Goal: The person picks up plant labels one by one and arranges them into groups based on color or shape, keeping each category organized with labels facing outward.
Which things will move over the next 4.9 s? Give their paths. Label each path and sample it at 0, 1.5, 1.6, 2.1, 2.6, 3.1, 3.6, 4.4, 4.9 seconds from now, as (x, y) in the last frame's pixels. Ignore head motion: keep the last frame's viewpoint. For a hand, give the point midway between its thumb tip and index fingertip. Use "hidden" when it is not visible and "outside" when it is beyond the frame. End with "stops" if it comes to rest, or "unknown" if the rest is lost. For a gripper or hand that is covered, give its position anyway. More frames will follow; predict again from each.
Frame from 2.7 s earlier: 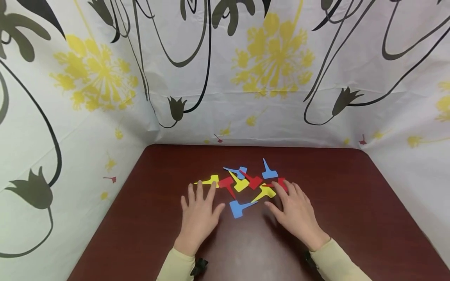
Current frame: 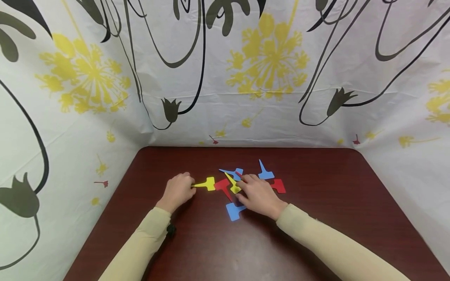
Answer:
yellow T-shaped plant label: (207, 184) (196, 183) (194, 183) (183, 185) (177, 190) (172, 198) (169, 202) stops
left hand: (197, 188) (186, 191) (184, 192) (175, 196) (168, 202) (163, 211) (162, 217) (163, 221) (166, 220)
right hand: (241, 191) (239, 190) (239, 190) (238, 190) (236, 187) (235, 182) (234, 179) (231, 175) (232, 175)

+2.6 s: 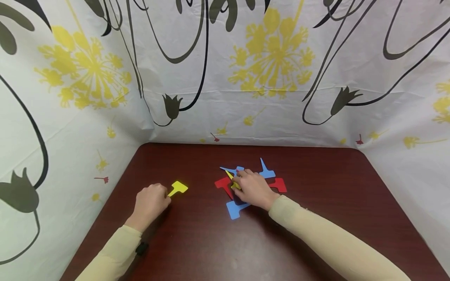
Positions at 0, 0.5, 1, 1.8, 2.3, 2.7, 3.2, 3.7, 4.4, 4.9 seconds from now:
yellow T-shaped plant label: (177, 188) (172, 195) (170, 200) stops
left hand: (168, 200) (163, 208) (162, 215) (163, 219) (166, 217) (168, 203) (169, 208) (170, 212) stops
right hand: (237, 186) (236, 181) (235, 178) (232, 174) (233, 173) (233, 174) (234, 174) (232, 171) (220, 173) (210, 185)

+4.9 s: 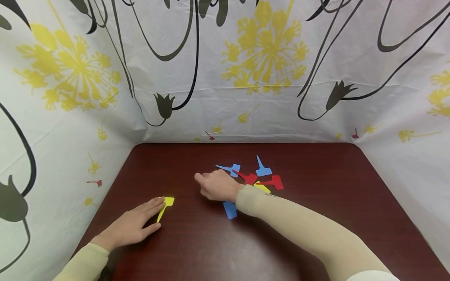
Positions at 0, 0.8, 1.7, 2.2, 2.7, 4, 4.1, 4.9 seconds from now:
yellow T-shaped plant label: hidden (188, 206) (186, 202) (182, 204) (180, 205) (179, 205) (179, 205) (184, 203)
right hand: (205, 185) (193, 206) (193, 206) (190, 209) (189, 210) (188, 208) (189, 206) (215, 195)

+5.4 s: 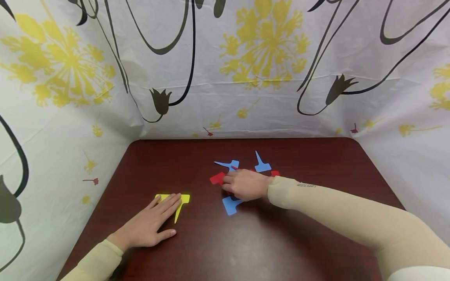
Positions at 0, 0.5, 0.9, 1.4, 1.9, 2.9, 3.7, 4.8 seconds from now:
yellow T-shaped plant label: hidden hidden (248, 195) (246, 194) (246, 194) hidden hidden (208, 192)
right hand: (232, 191) (250, 193) (254, 193) (254, 192) (253, 191) (253, 182) (243, 182) (211, 201)

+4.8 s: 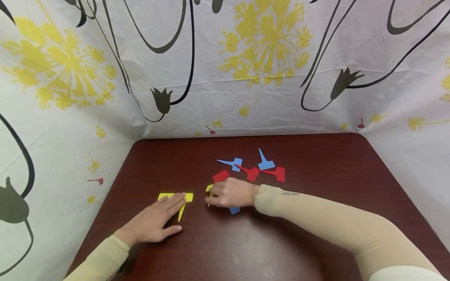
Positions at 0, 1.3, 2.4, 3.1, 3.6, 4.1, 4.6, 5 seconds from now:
yellow T-shaped plant label: (210, 191) (198, 200) (203, 199) stops
blue T-shaped plant label: (234, 209) (234, 209) (234, 209) (234, 209) (233, 202) (232, 201) (231, 199) (228, 195)
left hand: (188, 213) (188, 213) (190, 213) (202, 215) unknown
right hand: (214, 200) (206, 203) (222, 190) (244, 198) (243, 202) (243, 197) (241, 196) (240, 195)

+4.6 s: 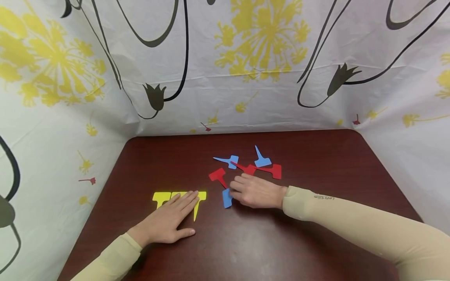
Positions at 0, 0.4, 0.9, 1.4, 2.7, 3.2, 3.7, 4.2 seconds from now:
blue T-shaped plant label: (228, 198) (225, 194) (214, 195) (211, 199) (213, 200) stops
right hand: (237, 195) (236, 194) (222, 195) (220, 205) (221, 201) (220, 200) (219, 200) (218, 190)

